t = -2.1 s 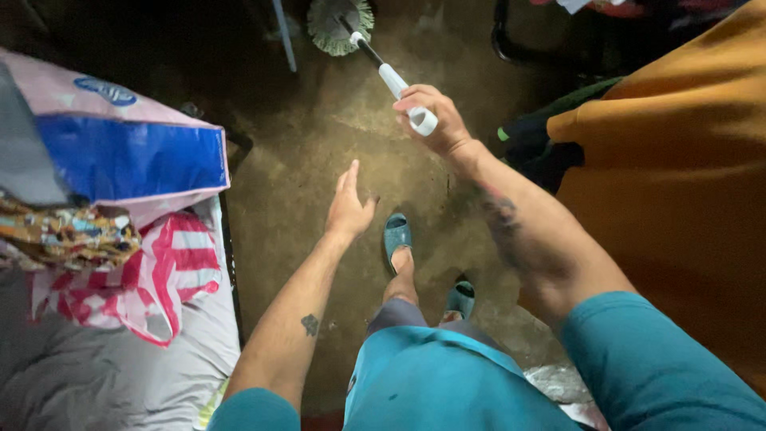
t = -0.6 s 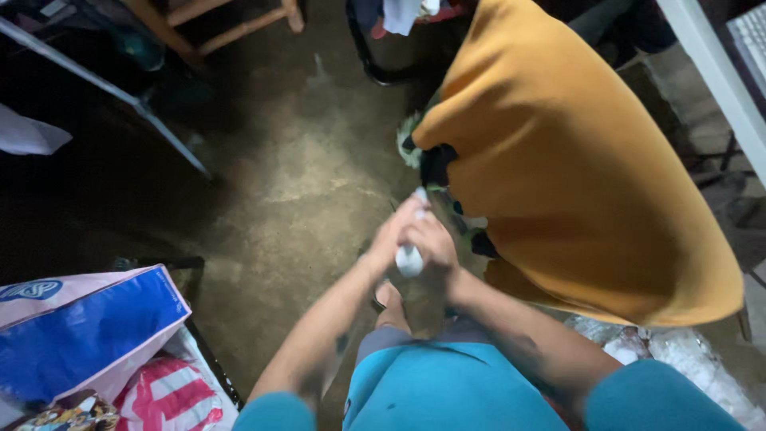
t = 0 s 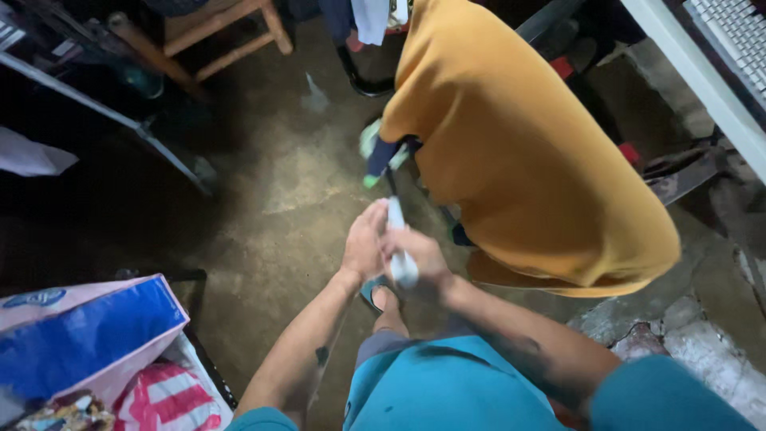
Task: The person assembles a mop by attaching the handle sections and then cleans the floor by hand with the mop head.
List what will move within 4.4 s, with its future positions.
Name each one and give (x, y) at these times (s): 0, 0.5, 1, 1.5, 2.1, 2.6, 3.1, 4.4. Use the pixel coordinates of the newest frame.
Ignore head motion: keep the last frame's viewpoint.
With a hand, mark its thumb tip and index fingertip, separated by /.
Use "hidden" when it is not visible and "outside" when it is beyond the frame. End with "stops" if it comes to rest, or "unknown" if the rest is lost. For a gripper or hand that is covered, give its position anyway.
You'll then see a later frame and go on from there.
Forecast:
spin mop with white handle and green head: (393, 198) (422, 278) (470, 349) outside (528, 422) (722, 408) (649, 388) outside
left hand: (394, 233)/(381, 201) (450, 304)/(442, 279) (495, 369)/(474, 337) (580, 428)/(567, 421) (550, 401)/(531, 378) (737, 381)/(736, 374) (666, 374)/(646, 355) outside
right hand: (387, 265)/(390, 259) (471, 344)/(474, 339) (525, 399)/(524, 393) outside outside outside outside outside

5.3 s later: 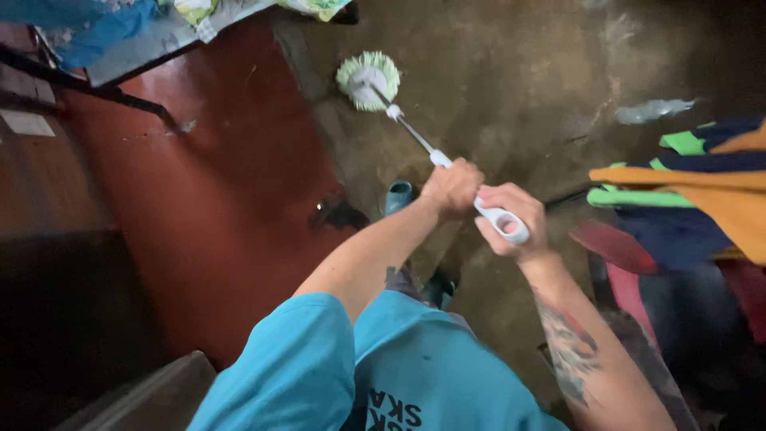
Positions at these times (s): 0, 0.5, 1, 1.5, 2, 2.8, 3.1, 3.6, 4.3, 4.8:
spin mop with white handle and green head: (431, 151) (471, 301) (393, 240) (378, 360) (402, 323) outside outside outside outside outside
left hand: (475, 196)/(473, 189) (518, 346)/(518, 335) (402, 306)/(403, 267) (409, 402)/(419, 378) (392, 332)/(410, 315) outside outside outside (577, 373)/(601, 341) (708, 276)/(725, 217)
right hand: (482, 221)/(485, 203) (533, 392)/(539, 387) (417, 305)/(420, 297) outside (378, 380)/(379, 374) outside outside outside outside outside

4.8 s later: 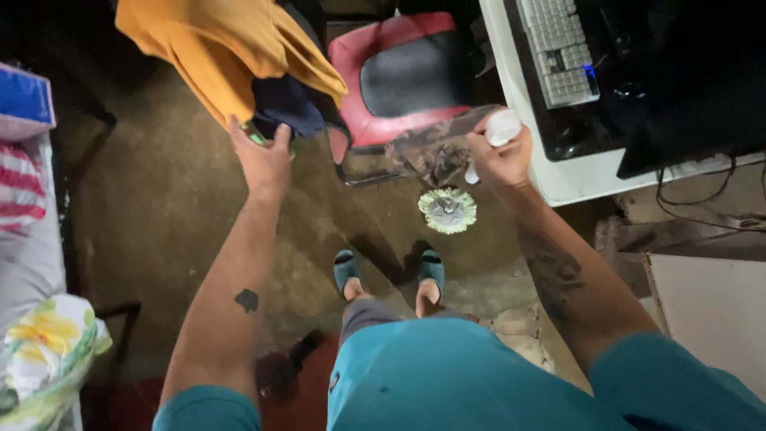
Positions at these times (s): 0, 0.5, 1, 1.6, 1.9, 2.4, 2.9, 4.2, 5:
spin mop with white handle and green head: (472, 177) (461, 162) (452, 175) (459, 194) (473, 215) (483, 227) (426, 194) (417, 265) (359, 94)
red and black office chair draped with clothes: (353, 84) (351, 77) (340, 76) (314, 88) (281, 111) (241, 137) (219, 130) (209, 124) (209, 124)
left hand: (285, 129)/(233, 116) (223, 54)/(185, 34) outside (144, 69)/(114, 52) (175, 175)/(138, 169) (161, 216)/(115, 205) (71, 201)/(20, 191) (450, 299)/(449, 295) (349, 169)/(337, 137)
right hand: (472, 136)/(479, 134) (510, 122)/(520, 118) (525, 161)/(528, 161) (533, 168)/(538, 166) (543, 180)/(545, 177) (548, 198)/(549, 196) (469, 157)/(478, 156) (454, 344)/(458, 331) (383, 148)/(385, 141)

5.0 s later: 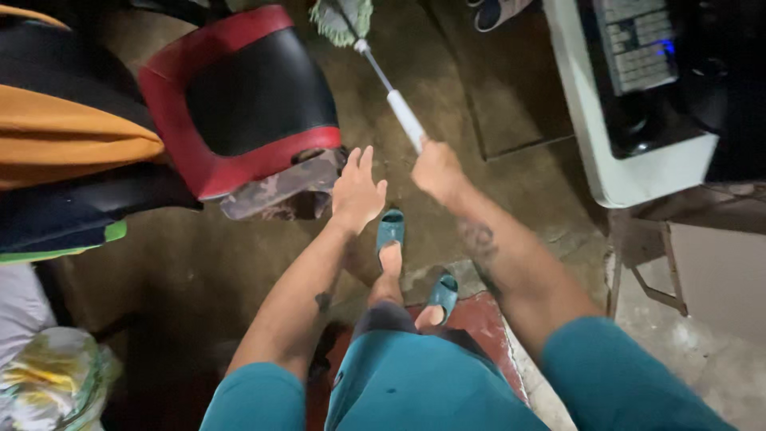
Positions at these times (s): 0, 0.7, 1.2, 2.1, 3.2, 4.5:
spin mop with white handle and green head: (390, 91) (446, 167) (446, 78) outside outside (469, 180)
left hand: (386, 186)/(369, 148) (470, 217)/(479, 202) (406, 170)/(397, 122) (416, 147)/(404, 110) (407, 147)/(389, 120) (434, 211)/(437, 167)
right hand: (424, 158)/(424, 147) (493, 255)/(484, 226) (478, 152)/(477, 134) (478, 30)/(482, 23) outside (437, 238)/(443, 234)

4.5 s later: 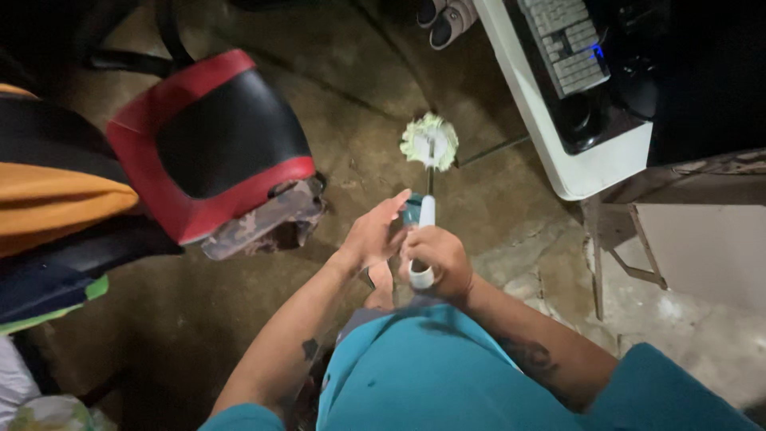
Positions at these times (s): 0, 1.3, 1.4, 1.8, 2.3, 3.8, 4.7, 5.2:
spin mop with white handle and green head: (429, 199) (508, 124) (513, 126) (456, 149) (502, 118) (449, 244) (382, 180) (385, 201)
left hand: (404, 229)/(401, 188) (383, 220)/(374, 186) (379, 223)/(369, 189) (386, 220)/(377, 187) (370, 225)/(360, 193) (488, 280)/(496, 266) (419, 227)/(414, 208) (420, 257)/(422, 240)
right hand: (407, 256)/(411, 251) (479, 138)/(485, 136) (480, 141)/(487, 138) (390, 156)/(404, 161) (477, 101)/(484, 110) (513, 316)/(515, 302) (420, 243)/(421, 226) (422, 269)/(427, 264)

